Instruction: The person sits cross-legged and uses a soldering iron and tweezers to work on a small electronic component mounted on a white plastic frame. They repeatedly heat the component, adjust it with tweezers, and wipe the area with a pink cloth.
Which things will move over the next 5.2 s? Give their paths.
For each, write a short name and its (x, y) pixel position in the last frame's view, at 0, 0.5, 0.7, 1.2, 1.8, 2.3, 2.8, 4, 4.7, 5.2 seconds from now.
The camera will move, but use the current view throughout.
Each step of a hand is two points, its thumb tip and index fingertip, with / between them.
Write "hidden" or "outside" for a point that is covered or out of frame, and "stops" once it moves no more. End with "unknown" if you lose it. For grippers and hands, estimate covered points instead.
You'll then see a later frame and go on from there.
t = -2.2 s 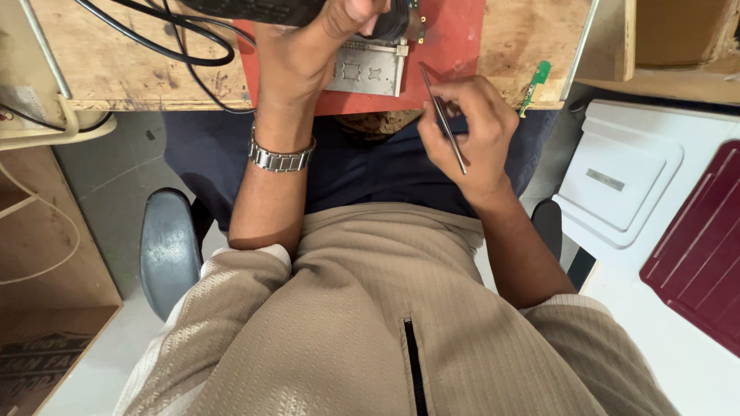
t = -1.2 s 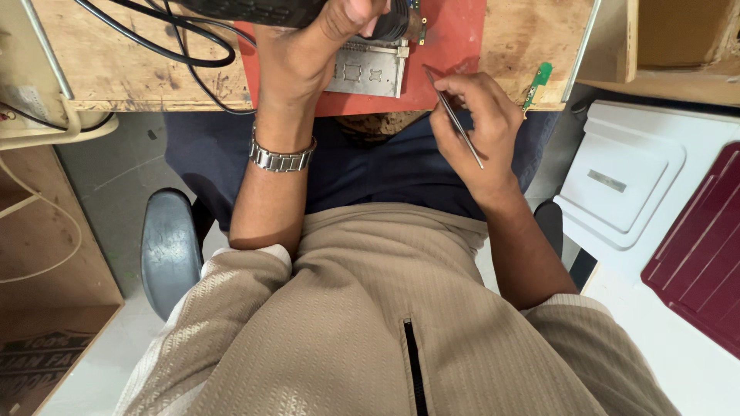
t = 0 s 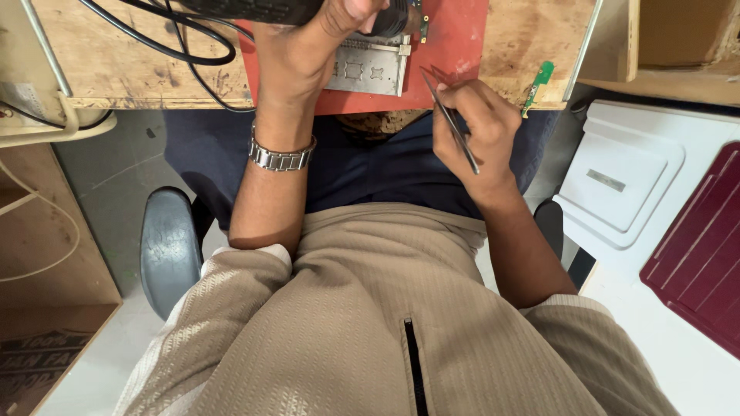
metal tweezers: (451, 122) (433, 122) (451, 119) (435, 105) (429, 101) stops
right hand: (439, 94)/(448, 99) (418, 110)/(437, 99) (436, 98)/(446, 92) (427, 84)/(433, 77) (423, 82)/(430, 76) (422, 82)/(428, 72) stops

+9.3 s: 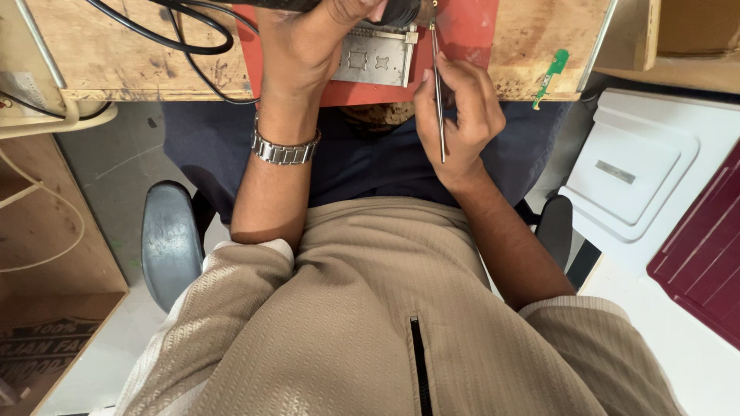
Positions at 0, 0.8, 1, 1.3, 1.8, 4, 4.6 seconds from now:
metal tweezers: (438, 94) (440, 86) (440, 86) (444, 82) (444, 81) (449, 80) (441, 79)
right hand: (429, 71)/(440, 57) (429, 62)/(441, 50) (429, 61)/(441, 54) (435, 58)/(443, 58) stops

